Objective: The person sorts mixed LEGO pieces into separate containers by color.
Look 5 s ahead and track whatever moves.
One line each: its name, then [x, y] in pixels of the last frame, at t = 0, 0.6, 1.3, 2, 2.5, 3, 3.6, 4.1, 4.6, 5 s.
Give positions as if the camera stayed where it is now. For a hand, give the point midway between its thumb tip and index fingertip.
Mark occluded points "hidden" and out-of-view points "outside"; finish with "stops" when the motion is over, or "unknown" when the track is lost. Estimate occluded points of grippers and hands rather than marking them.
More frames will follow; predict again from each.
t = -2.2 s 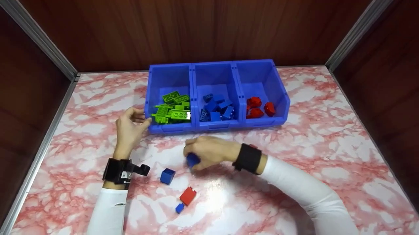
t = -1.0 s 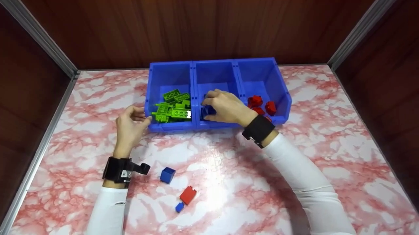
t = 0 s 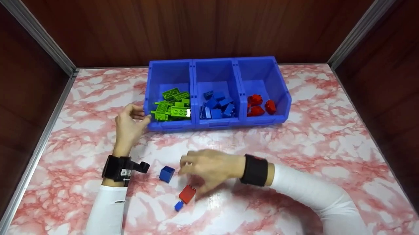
red LEGO brick: [187, 194] [186, 194] [212, 167] [260, 113] [257, 109] [257, 110] [262, 112] stops
right hand: [192, 184] [188, 193] [213, 167] [258, 112] [255, 104] [257, 104] [212, 133] [177, 166] [168, 180] [175, 176]

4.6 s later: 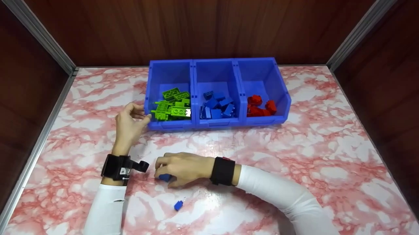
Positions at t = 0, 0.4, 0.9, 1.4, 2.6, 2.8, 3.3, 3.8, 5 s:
blue sloped LEGO brick: [166, 176] [172, 175] [194, 152] [220, 111] [223, 102] stops
small blue LEGO brick: [178, 205] [178, 205] [178, 205] [178, 205] [178, 205] [178, 205] [178, 205] [178, 205] [212, 136]
right hand: [167, 179] [174, 176] [194, 154] [219, 112] [212, 112] [203, 132] [186, 183] [181, 203] [212, 138]

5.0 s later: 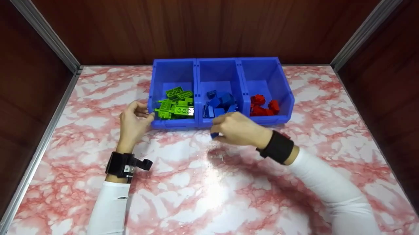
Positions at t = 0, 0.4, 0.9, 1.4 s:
small blue LEGO brick: [215, 134] [226, 113] [225, 109] [231, 108]
right hand: [215, 136] [225, 115] [225, 109] [231, 107]

